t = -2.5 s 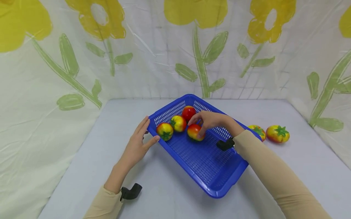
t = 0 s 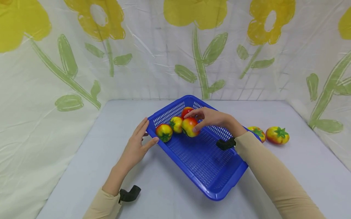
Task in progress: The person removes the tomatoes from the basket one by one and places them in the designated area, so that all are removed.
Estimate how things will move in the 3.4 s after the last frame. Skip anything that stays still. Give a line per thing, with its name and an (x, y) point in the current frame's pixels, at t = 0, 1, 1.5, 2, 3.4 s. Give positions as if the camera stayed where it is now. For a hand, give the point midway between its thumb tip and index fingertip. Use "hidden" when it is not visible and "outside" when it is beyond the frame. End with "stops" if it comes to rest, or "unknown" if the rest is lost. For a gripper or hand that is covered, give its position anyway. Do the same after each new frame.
red and yellow tomato: (191, 127) (201, 118) (207, 112) (217, 112) (251, 115)
right hand: (187, 125) (196, 119) (204, 111) (213, 111) (251, 112)

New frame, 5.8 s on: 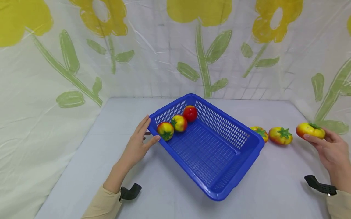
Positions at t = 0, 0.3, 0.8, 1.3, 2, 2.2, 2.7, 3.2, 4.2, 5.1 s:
red and yellow tomato: (310, 132) (310, 133) (307, 134) (306, 135) (302, 137) stops
right hand: (311, 129) (308, 131) (308, 133) (308, 134) (304, 135) (305, 135) stops

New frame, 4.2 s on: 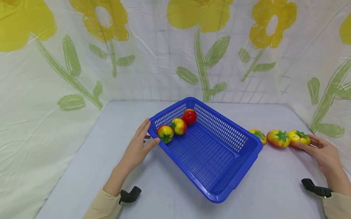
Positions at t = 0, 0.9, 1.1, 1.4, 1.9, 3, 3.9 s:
right hand: (302, 137) (303, 136) (304, 136) (304, 136) (306, 137) (306, 123) (233, 110)

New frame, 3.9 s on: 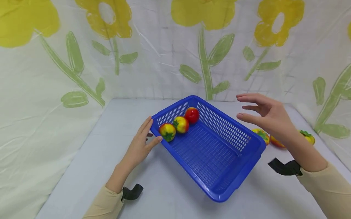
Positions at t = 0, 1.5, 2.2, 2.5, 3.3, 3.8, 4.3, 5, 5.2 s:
red and yellow tomato: (168, 132) (168, 132) (168, 133) (168, 133) (169, 133) (169, 128) (173, 122) (174, 119) (174, 119)
right hand: (237, 109) (165, 126) (165, 130) (164, 130) (165, 131) (166, 125) (170, 118) (173, 115) (173, 115)

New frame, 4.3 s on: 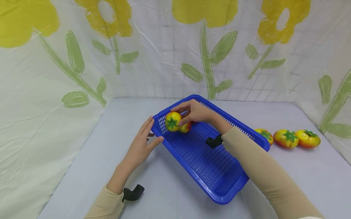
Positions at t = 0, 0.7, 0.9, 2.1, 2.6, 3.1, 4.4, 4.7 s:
red and yellow tomato: (174, 122) (175, 119) (175, 119) (194, 111) (206, 116) (219, 123) (253, 123) (263, 123)
right hand: (172, 118) (174, 115) (175, 115) (194, 109) (208, 112) (221, 118) (258, 119) (268, 119)

